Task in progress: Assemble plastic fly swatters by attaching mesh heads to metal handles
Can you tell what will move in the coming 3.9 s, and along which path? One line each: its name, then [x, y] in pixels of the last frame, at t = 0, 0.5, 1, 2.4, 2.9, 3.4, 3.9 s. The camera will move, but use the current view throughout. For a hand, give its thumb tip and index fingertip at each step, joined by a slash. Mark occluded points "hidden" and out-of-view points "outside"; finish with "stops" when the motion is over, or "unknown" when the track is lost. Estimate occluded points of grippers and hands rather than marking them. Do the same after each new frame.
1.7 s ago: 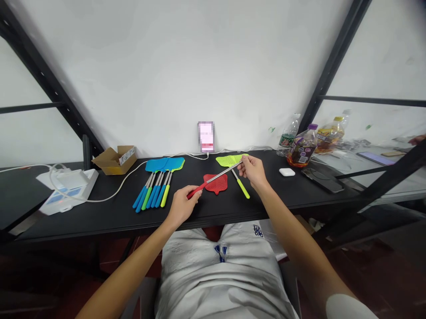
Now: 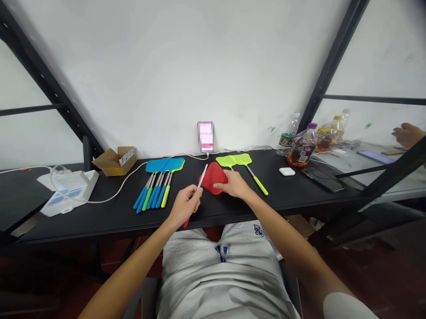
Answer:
red-grip metal swatter handle: [196, 194] [200, 197] [201, 199] [207, 190] [253, 174] [252, 180] [250, 181]
red mesh swatter head: [214, 178] [232, 154] [230, 158] [226, 150] [245, 141] [238, 153] [236, 160]
left hand: [203, 189]/[200, 199] [207, 193]/[203, 203] [208, 195]/[203, 205] [209, 194]/[210, 201] stops
right hand: [215, 185]/[219, 180] [227, 161]/[224, 162] [225, 163]/[224, 167] [208, 178]/[210, 182] [245, 160]/[247, 167] [246, 172]/[248, 170] [245, 174]/[246, 169]

